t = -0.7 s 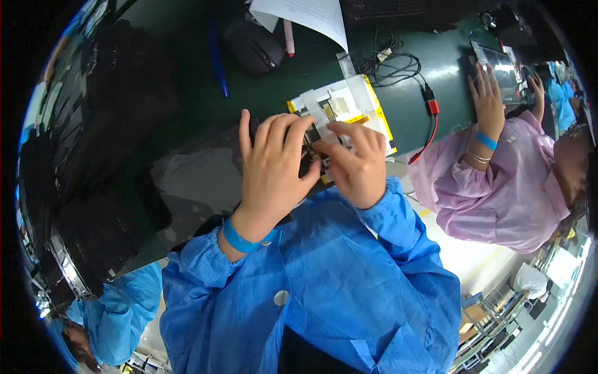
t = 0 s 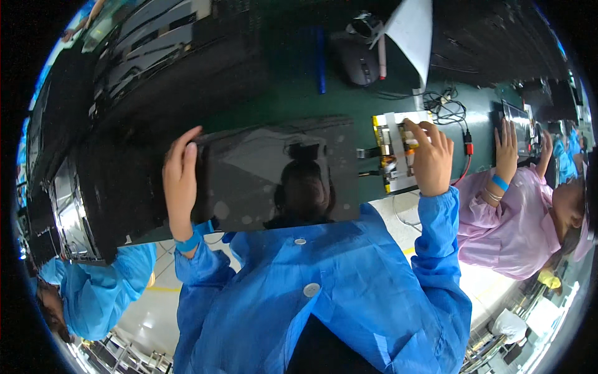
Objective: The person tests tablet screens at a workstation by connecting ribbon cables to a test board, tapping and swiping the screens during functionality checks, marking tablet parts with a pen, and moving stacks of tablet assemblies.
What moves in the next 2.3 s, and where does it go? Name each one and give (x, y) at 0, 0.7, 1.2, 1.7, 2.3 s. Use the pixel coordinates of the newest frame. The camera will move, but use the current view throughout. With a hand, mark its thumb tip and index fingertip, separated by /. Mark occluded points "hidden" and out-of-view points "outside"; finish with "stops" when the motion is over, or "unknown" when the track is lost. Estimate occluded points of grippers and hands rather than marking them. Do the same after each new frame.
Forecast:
left hand: (192, 144)/(198, 130) (217, 170)/(208, 145) (242, 202)/(236, 193) (241, 217)/(203, 182) (202, 140)/(202, 137)
right hand: (421, 145)/(410, 122) (427, 149)/(419, 125) (351, 245)/(342, 241) (329, 222)/(325, 213) (346, 257)/(323, 236)

